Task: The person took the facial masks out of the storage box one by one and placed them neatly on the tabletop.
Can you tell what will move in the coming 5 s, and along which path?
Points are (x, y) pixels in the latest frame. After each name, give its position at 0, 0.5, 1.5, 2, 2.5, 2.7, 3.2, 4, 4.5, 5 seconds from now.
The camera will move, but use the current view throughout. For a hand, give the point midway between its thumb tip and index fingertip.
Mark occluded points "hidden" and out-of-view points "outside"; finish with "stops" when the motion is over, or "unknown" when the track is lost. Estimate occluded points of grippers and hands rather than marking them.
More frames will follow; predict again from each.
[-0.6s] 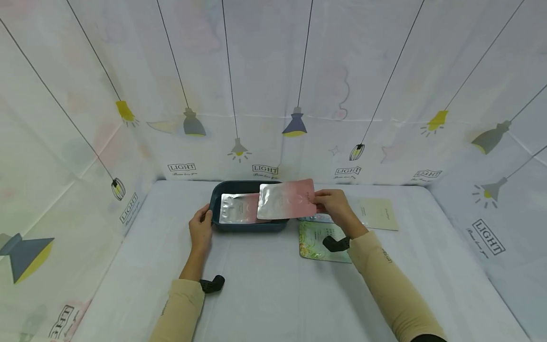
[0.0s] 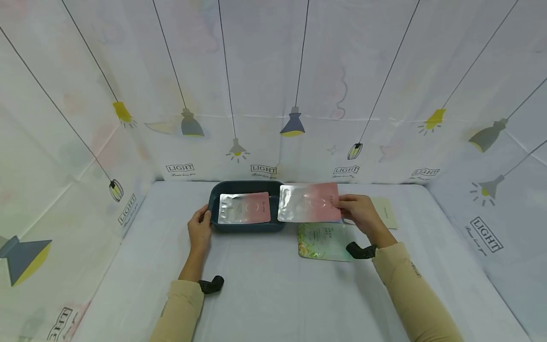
pink and silver facial mask packet: (309, 203) (323, 207) (354, 224) (364, 233) (374, 241) (378, 244) (378, 242) (371, 239) stops
right hand: (340, 199) (355, 205) (384, 222) (396, 233) unknown

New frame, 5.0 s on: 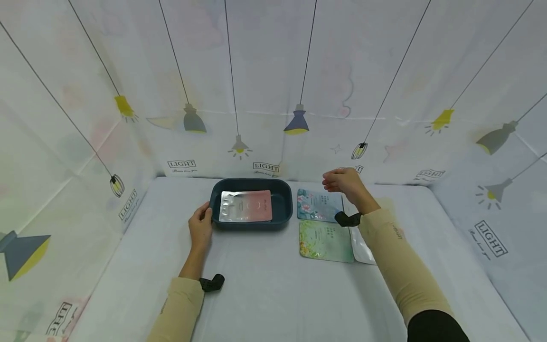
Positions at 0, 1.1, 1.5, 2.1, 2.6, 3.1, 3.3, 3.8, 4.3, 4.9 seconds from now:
pink and silver facial mask packet: (246, 206) (246, 206) (246, 206) (242, 205) (240, 203) (251, 198) (255, 198) (267, 195) (286, 203) (304, 216)
right hand: (329, 176) (274, 196) (271, 205) (271, 204) (267, 197) (276, 192) (282, 192) (298, 192) (318, 200) (336, 213)

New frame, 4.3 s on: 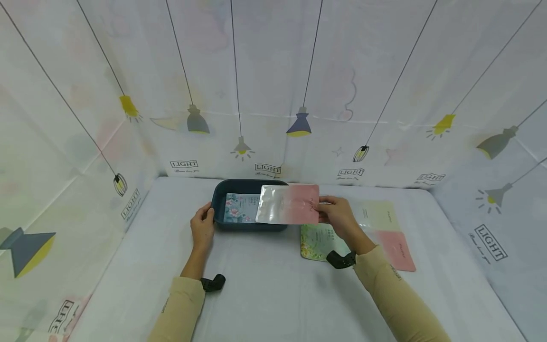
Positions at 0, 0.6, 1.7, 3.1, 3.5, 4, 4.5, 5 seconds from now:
pink and silver facial mask packet: (288, 204) (306, 217) (335, 260) (327, 287) stops
right hand: (320, 201) (337, 215) (362, 253) (363, 281) (341, 243) (312, 204) (283, 198) (273, 204)

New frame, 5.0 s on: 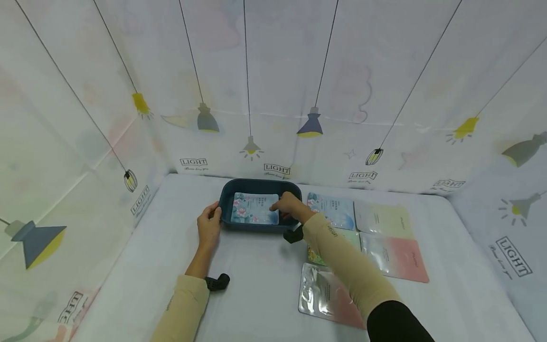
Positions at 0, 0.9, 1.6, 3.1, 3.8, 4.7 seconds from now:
blue floral facial mask packet: (255, 208) (248, 206) (253, 203) (300, 204) (311, 207) (333, 214)
right hand: (281, 206) (273, 202) (275, 197) (326, 199) (338, 203) (361, 211)

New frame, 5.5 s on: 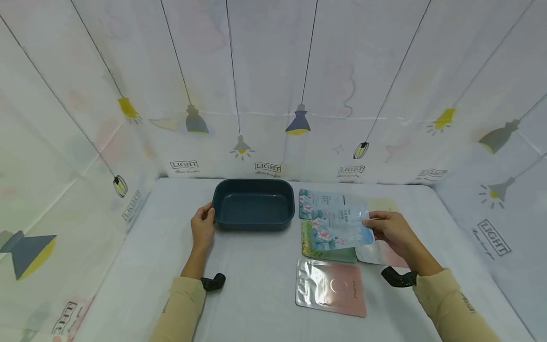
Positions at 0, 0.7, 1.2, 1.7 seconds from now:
blue floral facial mask packet: (341, 228) (368, 243) (383, 267) hidden
right hand: (367, 217) (392, 233) (407, 261) unknown

